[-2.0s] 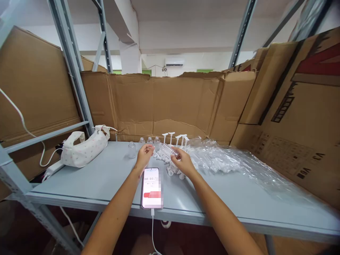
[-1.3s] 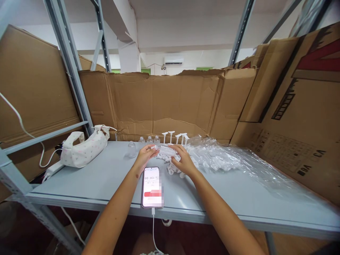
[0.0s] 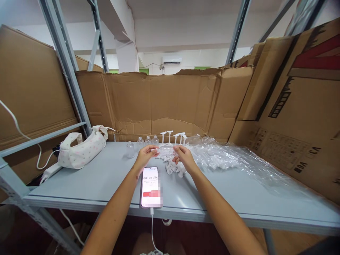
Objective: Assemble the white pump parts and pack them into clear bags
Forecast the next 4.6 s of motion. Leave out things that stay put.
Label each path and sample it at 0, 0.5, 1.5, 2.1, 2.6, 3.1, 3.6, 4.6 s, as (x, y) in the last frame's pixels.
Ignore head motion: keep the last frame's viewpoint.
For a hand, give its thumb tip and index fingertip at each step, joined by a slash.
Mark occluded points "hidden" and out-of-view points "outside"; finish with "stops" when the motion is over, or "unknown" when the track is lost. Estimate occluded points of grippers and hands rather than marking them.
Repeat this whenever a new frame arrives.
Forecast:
left hand: (158, 150)/(158, 148) (158, 150)/(157, 151) (158, 152)/(155, 149) (156, 149)/(154, 153) (159, 154)/(155, 150) (158, 150)/(155, 150) (157, 149)/(154, 155) (159, 153)/(155, 148)
right hand: (174, 146)/(173, 149) (172, 153)/(171, 146) (172, 153)/(171, 146) (171, 157)/(169, 150) (171, 154)/(171, 147) (171, 152)/(172, 147) (172, 157)/(170, 150) (171, 149)/(171, 148)

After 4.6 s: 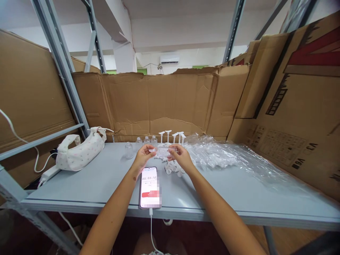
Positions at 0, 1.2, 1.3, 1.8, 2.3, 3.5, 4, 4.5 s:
clear ribbed pump barrel: (164, 152) (165, 152) (164, 152) (164, 152) (164, 152) (160, 154) stops
left hand: (157, 153)/(153, 148) (157, 153)/(157, 155) (158, 153)/(157, 152) (156, 150)/(156, 158) (154, 148)/(156, 159) (151, 146)/(144, 155) stops
right hand: (169, 149)/(169, 148) (168, 152)/(168, 148) (168, 151)/(169, 148) (167, 153)/(167, 149) (168, 155)/(168, 147) (164, 161)/(164, 152) (165, 154)/(166, 159) (162, 160)/(164, 158)

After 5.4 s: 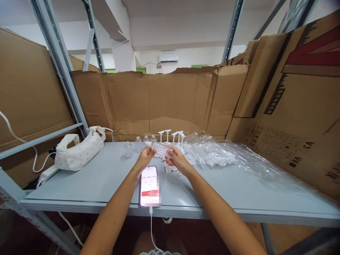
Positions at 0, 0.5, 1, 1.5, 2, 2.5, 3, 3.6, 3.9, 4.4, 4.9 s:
clear ribbed pump barrel: (160, 149) (151, 149) (150, 148) (149, 147) (152, 150) stops
small white nozzle cap: (151, 145) (143, 144) (140, 142) (139, 140) (139, 147) stops
white T-handle pump plunger: (182, 139) (182, 139) (183, 139) (189, 139) (170, 149) (167, 148) (165, 149) (166, 150) stops
left hand: (156, 149)/(156, 152) (156, 149)/(154, 146) (157, 151)/(152, 146) (156, 149)/(152, 146) (157, 150)/(154, 146) (154, 148)/(153, 145) (154, 148)/(154, 145) stops
right hand: (167, 150)/(164, 149) (169, 150)/(169, 146) (180, 146)/(179, 141) (184, 142)/(183, 139) (175, 146)/(174, 144) (167, 152)/(167, 147) (167, 151)/(166, 145) (167, 153)/(164, 145) (166, 152)/(165, 142) (168, 152)/(167, 151) (167, 151)/(165, 154)

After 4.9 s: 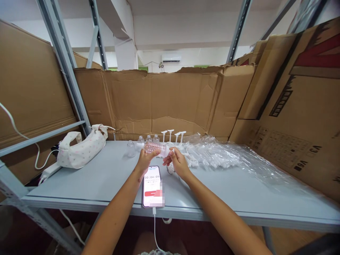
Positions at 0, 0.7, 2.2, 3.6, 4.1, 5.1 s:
clear ribbed pump barrel: (155, 149) (162, 148) (166, 152) (159, 149) (160, 149) (159, 146)
small white nozzle cap: (142, 146) (148, 147) (155, 159) hidden hidden hidden
white T-handle pump plunger: (169, 152) (175, 147) (179, 145) (170, 137) (171, 138) (167, 134)
clear plastic bag: hidden hidden hidden (258, 168) (260, 169) (217, 126)
left hand: (159, 150)/(159, 147) (151, 143)/(154, 140) (161, 150)/(165, 154) (163, 150)/(164, 149) (164, 152)/(164, 151) (156, 145)/(163, 146)
right hand: (171, 151)/(168, 154) (176, 147)/(173, 143) (185, 142)/(181, 141) (244, 169)/(249, 169) (249, 169)/(252, 171) (217, 133)/(215, 131)

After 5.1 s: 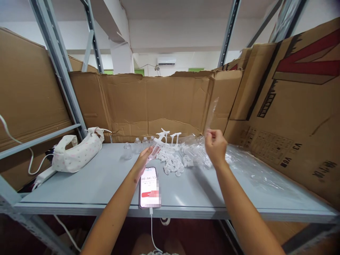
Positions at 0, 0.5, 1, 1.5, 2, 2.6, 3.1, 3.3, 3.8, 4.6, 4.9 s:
clear ribbed pump barrel: (155, 148) (152, 149) (159, 150) (178, 142) (172, 145) (171, 145) (175, 143) (179, 141) (176, 145) (186, 142) (192, 142)
small white nozzle cap: hidden hidden hidden (165, 148) hidden hidden hidden (165, 145) (169, 146) (175, 147) hidden
white T-handle pump plunger: (162, 136) (158, 132) (170, 141) (192, 135) (183, 136) (185, 138) (190, 138) (195, 138) (191, 137) (197, 136) (201, 142)
clear plastic bag: (209, 127) (141, 134) (149, 136) (140, 135) (145, 135) (147, 134) (151, 142) (161, 136) (154, 135) (160, 139) (172, 168)
left hand: (152, 147)/(159, 148) (146, 148)/(157, 143) (161, 153)/(162, 147) (151, 147)/(149, 147) (153, 154)/(151, 145) (154, 153)/(153, 142) (156, 151)/(151, 141) (157, 152)/(149, 140) (156, 155)/(156, 144) (141, 144)/(143, 142) (147, 151)/(149, 151)
right hand: (209, 134)/(207, 132) (157, 144)/(151, 145) (164, 152)/(159, 147) (185, 139)/(179, 137) (175, 143)/(171, 142) (175, 143)/(172, 140) (180, 141)/(177, 140) (183, 140)/(181, 137) (180, 142)/(178, 139) (193, 139)/(187, 137) (202, 138)/(194, 138)

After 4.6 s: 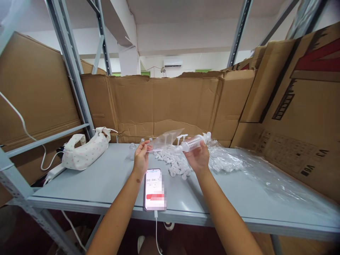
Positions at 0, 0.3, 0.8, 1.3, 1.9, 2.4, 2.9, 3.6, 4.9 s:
clear ribbed pump barrel: (193, 144) (199, 144) (180, 154) (182, 147) (177, 151) (176, 149) (175, 152) (173, 174) (171, 187)
small white nozzle cap: (182, 148) hidden hidden hidden hidden hidden hidden (174, 195) (174, 211)
white T-handle pump plunger: (206, 138) (210, 144) (186, 137) (191, 139) (186, 140) (191, 138) (184, 141) (172, 157) (168, 167)
clear plastic bag: (166, 140) (179, 170) (190, 190) (181, 173) (180, 186) (181, 201) (177, 201) (174, 199) (171, 193)
left hand: (147, 145)/(148, 142) (153, 152)/(155, 152) (164, 160)/(163, 158) (145, 144)/(146, 142) (160, 154)/(159, 152) (168, 161)/(165, 162) (167, 159)/(164, 160) (167, 157)/(165, 160) (163, 152)/(163, 154)
right hand: (201, 140)/(195, 138) (211, 140)/(202, 140) (186, 153)/(173, 153) (187, 143)/(181, 144) (182, 148)/(175, 145) (184, 145)/(182, 139) (180, 147)/(178, 144) (174, 152)/(173, 156) (173, 153)/(172, 158)

